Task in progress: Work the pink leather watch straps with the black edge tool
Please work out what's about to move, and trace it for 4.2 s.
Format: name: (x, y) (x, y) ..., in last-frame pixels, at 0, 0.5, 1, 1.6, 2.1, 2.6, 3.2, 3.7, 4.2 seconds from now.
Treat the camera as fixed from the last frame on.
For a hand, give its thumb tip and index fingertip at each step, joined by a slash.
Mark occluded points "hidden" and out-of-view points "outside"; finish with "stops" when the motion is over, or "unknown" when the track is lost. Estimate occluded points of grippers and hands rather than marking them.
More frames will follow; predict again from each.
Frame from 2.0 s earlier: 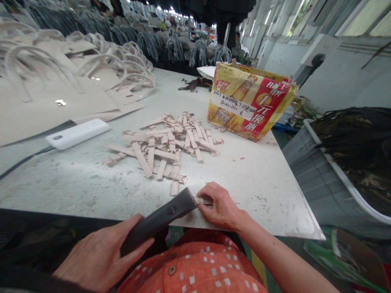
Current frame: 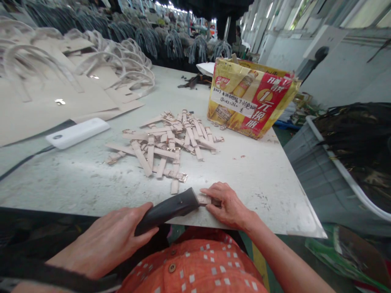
black edge tool: (167, 210) (176, 208) (184, 207) (168, 209) (186, 199) (179, 206) (175, 203) (179, 192) (161, 213)
pink leather buckle strap: (208, 199) (209, 201) (215, 201) (213, 201) (218, 198) (215, 199) (215, 200) (213, 197) (207, 201)
right hand: (209, 206)/(199, 197) (212, 207)/(205, 202) (215, 204)/(207, 203) (215, 205)/(209, 200) (215, 202)/(209, 200) (215, 203)/(209, 200) (216, 203)/(210, 200) (213, 201)/(208, 197) (212, 203)/(208, 206)

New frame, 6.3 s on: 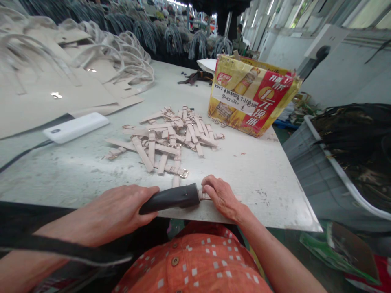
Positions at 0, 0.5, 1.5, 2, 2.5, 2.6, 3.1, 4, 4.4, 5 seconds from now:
black edge tool: (169, 199) (170, 199) (176, 203) (165, 202) (140, 215) (143, 215) (143, 219) (170, 212) (171, 207) (171, 205)
pink leather buckle strap: (205, 195) (209, 193) (215, 193) (230, 173) (263, 163) stops
pink leather buckle strap: (170, 168) (170, 168) (170, 168) (170, 168) (170, 168) (170, 168) (203, 170) (209, 197) (208, 197) (205, 196)
left hand: (153, 210)/(157, 202) (157, 214)/(157, 206) (160, 215)/(159, 213) (150, 217)/(147, 216) (126, 233)/(125, 234) (129, 233)/(127, 236) (128, 236)/(128, 241) (155, 224)/(151, 226) (156, 220)/(156, 217) (157, 219)/(156, 217)
right hand: (205, 188)/(202, 191) (215, 196)/(207, 189) (214, 198)/(209, 191) (228, 176)/(227, 172) (216, 162)/(210, 159) (195, 173)/(186, 168) (206, 188)/(205, 190) (208, 200)/(202, 198) (211, 198)/(205, 202) (204, 199)/(202, 199)

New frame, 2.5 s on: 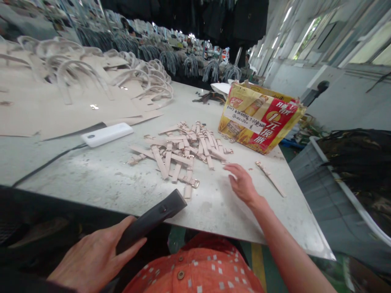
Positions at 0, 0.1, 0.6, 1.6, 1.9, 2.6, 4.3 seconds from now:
black edge tool: (152, 220) (155, 220) (154, 224) (180, 220) (182, 215) stops
pink leather buckle strap: (183, 178) (183, 178) (213, 182) (217, 209) (217, 209) (213, 207) (218, 208)
left hand: (139, 236)/(137, 238) (142, 237)/(138, 240) (141, 239)/(139, 245) (167, 230)/(162, 232) (169, 226)/(166, 224) (170, 225)/(167, 223) (166, 231)/(169, 222)
right hand: (226, 175)/(220, 171) (205, 183)/(197, 178) (215, 199)/(215, 201) (216, 212)/(211, 209) (219, 210)/(213, 213) (212, 211)/(210, 210) (219, 208)/(216, 210)

